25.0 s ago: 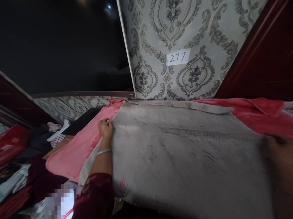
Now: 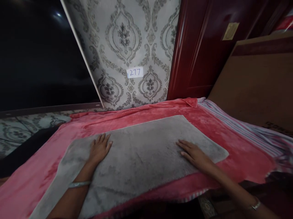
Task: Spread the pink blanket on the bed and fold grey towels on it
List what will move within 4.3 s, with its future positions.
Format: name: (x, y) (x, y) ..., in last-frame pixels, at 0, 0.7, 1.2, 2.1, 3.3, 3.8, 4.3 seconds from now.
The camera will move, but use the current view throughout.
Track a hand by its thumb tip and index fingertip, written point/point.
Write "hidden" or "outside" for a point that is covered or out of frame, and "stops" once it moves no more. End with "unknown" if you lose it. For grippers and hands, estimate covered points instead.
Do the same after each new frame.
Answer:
grey towel: (137, 158) (137, 158) (137, 158) (140, 157) (141, 156) (145, 156) (151, 155)
left hand: (110, 142)/(108, 135) (137, 140)/(136, 131) (136, 140)/(135, 131) (135, 136)/(133, 130) (128, 128)/(128, 129) (128, 128)/(128, 128) (118, 129)/(117, 131)
right hand: (180, 152)/(175, 143) (173, 126)/(173, 120) (167, 124)/(166, 120) (169, 121)/(168, 121) (165, 123)/(164, 119) (166, 123)/(167, 119) (167, 124)/(167, 120)

